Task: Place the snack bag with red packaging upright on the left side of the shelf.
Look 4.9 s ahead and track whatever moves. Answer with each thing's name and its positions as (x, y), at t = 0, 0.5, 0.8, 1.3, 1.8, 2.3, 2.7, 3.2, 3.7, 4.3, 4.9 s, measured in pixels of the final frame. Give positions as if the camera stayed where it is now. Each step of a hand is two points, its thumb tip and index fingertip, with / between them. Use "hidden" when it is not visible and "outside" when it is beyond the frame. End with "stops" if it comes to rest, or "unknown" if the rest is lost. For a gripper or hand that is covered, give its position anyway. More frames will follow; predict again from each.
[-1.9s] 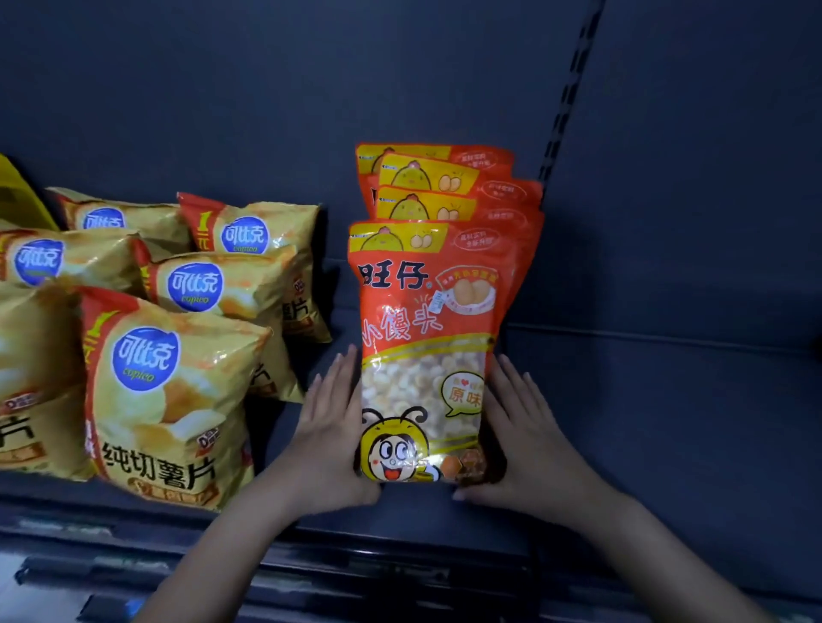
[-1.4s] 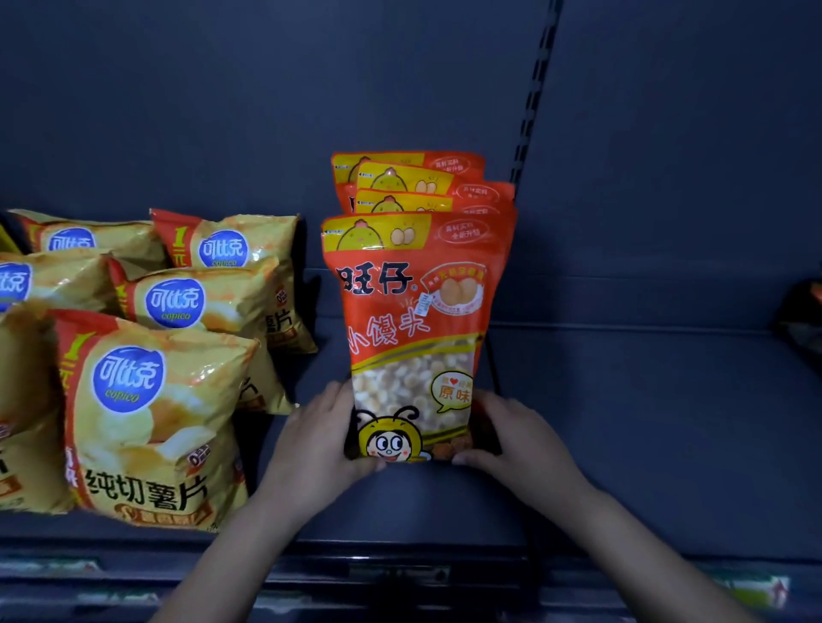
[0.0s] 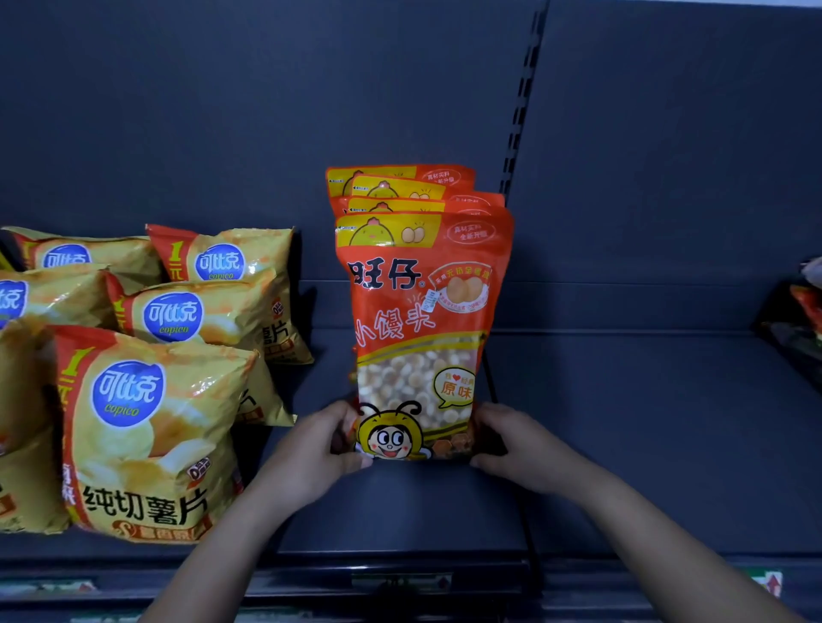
red snack pouch with bee cartoon: (419, 331) (419, 372) (424, 329) (418, 315) (417, 337) (410, 342) (410, 337) (417, 320) (416, 332) (414, 333) (411, 357)
left hand: (371, 462)/(351, 440) (363, 432)/(358, 409) (362, 435)/(344, 428) (369, 430)/(340, 427) (367, 436)/(359, 421) (367, 452)/(351, 438) (378, 462)/(372, 433) (351, 437)/(364, 393) (344, 443)/(354, 409) (322, 438)/(344, 439) (411, 419)/(397, 401)
right hand: (467, 457)/(461, 429) (463, 435)/(455, 421) (464, 430)/(464, 420) (473, 424)/(473, 424) (462, 433)/(458, 418) (464, 453)/(457, 426) (448, 466)/(444, 409) (453, 443)/(451, 408) (460, 456)/(459, 434) (471, 431)/(466, 417) (451, 445)/(444, 419)

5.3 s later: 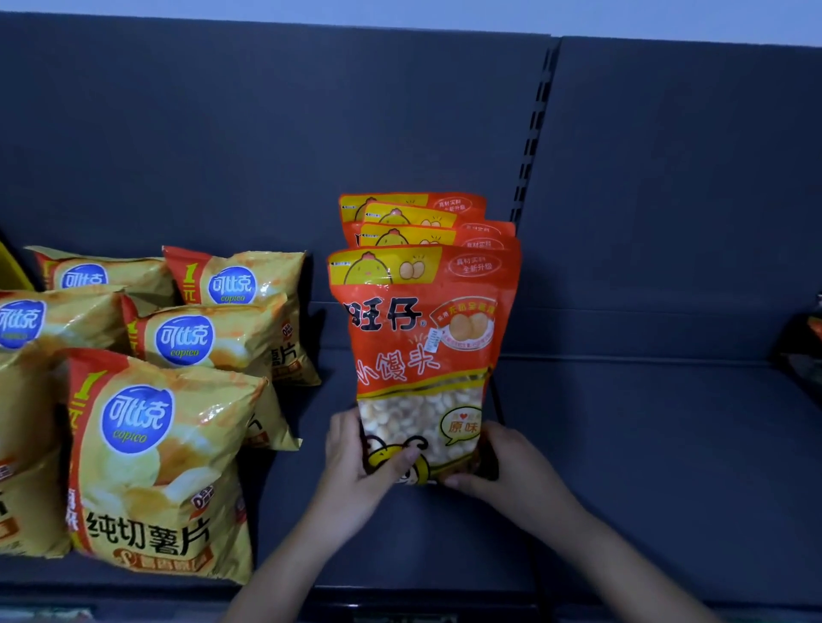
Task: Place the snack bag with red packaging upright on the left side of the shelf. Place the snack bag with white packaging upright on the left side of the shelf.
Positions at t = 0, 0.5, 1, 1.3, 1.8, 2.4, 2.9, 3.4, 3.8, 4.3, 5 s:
red snack pouch with bee cartoon: (423, 360) (425, 370) (607, 308) (675, 301) (440, 243) (433, 250) stops
red snack pouch with cow cartoon: (434, 238) (434, 238) (435, 338) (443, 349) (430, 362) (435, 365) (428, 365) stops
left hand: (420, 452)/(388, 405) (422, 501)/(390, 413) (431, 434)/(408, 385) (423, 451)/(403, 380) (411, 457)/(382, 395) (416, 464)/(378, 401) (440, 414)/(404, 407) (662, 522)/(657, 467) outside outside outside
right hand: (439, 479)/(456, 439) (435, 501)/(444, 437) (544, 442)/(556, 389) (593, 412)/(606, 378) (434, 417)/(441, 370) (513, 416)/(497, 379) (542, 439)/(525, 400) (754, 500)/(721, 437) outside outside outside

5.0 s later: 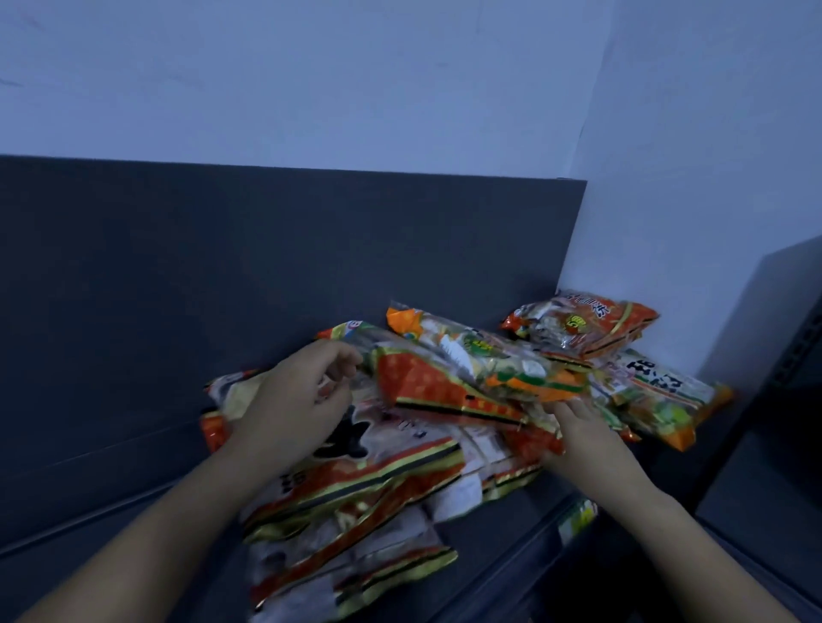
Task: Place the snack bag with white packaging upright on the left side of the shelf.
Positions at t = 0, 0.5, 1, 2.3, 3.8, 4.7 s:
white and orange rice cracker bag: (482, 356) (497, 353) (483, 351) outside outside outside
left hand: (346, 379)/(364, 369) (478, 322)/(455, 352) (472, 331)/(438, 303) outside outside outside
right hand: (531, 442)/(539, 396) (586, 364)/(578, 363) (533, 355)/(523, 357) outside outside outside

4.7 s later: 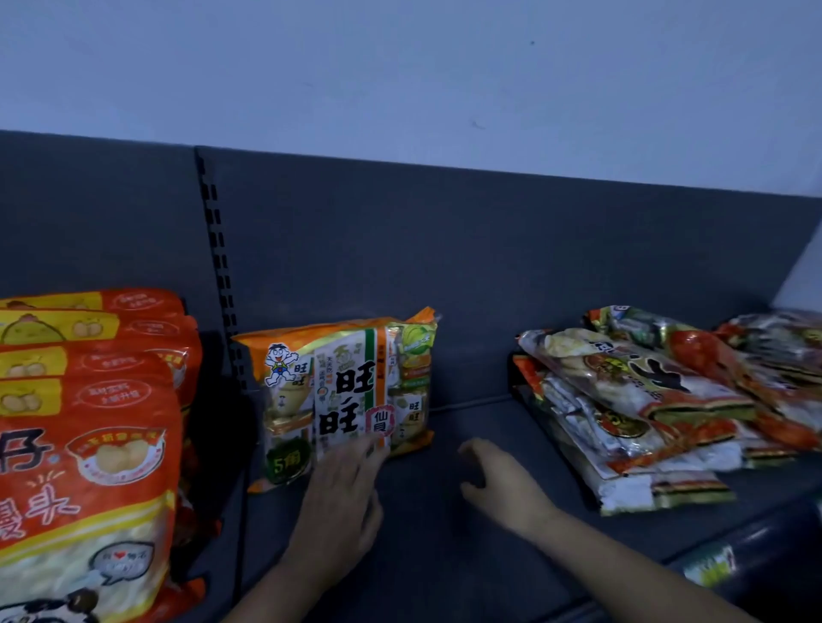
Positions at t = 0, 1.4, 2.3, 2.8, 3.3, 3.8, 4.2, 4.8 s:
white and orange rice cracker bag: outside outside outside outside outside outside outside (650, 332)
left hand: (376, 489)/(385, 443) outside outside outside outside outside/(780, 255) (813, 278)/(763, 277) (609, 380)/(513, 330)
right hand: (461, 479)/(456, 451) outside outside outside outside outside outside (670, 313)/(633, 291)

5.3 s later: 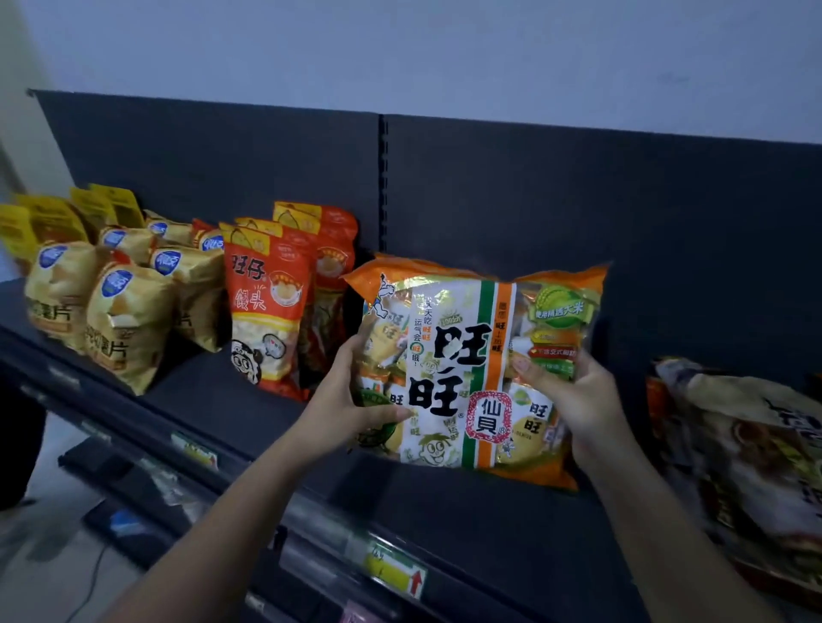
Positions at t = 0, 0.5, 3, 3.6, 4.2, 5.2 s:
white and orange rice cracker bag: (465, 372) (444, 361) stops
left hand: (409, 411)/(379, 327) (392, 388)/(372, 320) (473, 463)/(482, 427) (689, 519)/(697, 494) (773, 446)/(730, 456) outside
right hand: (512, 362)/(527, 344) (486, 360)/(491, 347) (575, 478)/(599, 440) outside outside outside

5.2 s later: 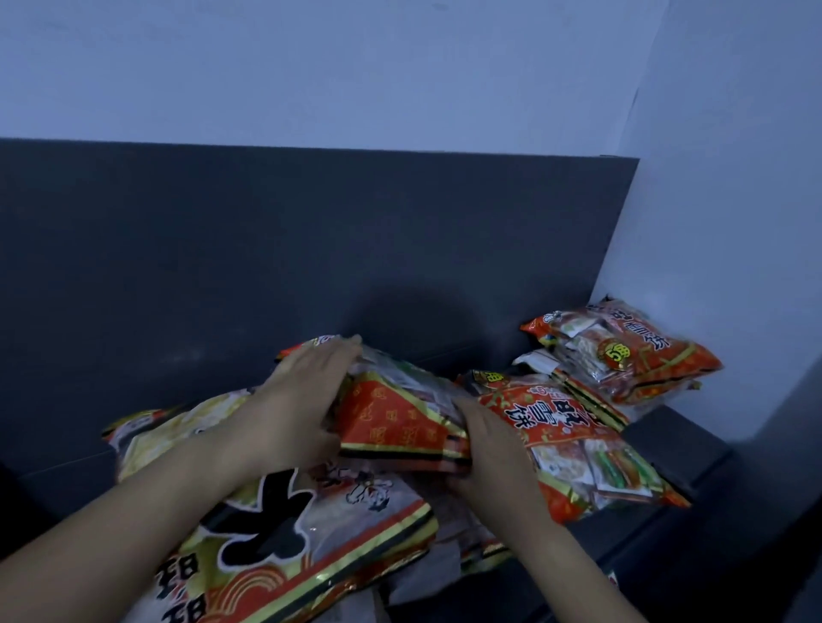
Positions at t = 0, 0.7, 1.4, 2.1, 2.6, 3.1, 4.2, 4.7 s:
red snow cracker bag: (392, 405) (486, 319) (672, 297) (640, 309) (613, 316) (613, 316) hidden hidden
left hand: (355, 424)/(368, 331) (461, 275)/(373, 210) (606, 317)/(595, 257) (580, 374)/(564, 323) (493, 435)/(479, 412) (201, 545)/(181, 498) unknown
right hand: (433, 465)/(448, 397) (551, 328)/(546, 327) (705, 324)/(682, 325) (653, 328)/(666, 330) (538, 420)/(548, 385) (353, 491)/(363, 448) unknown

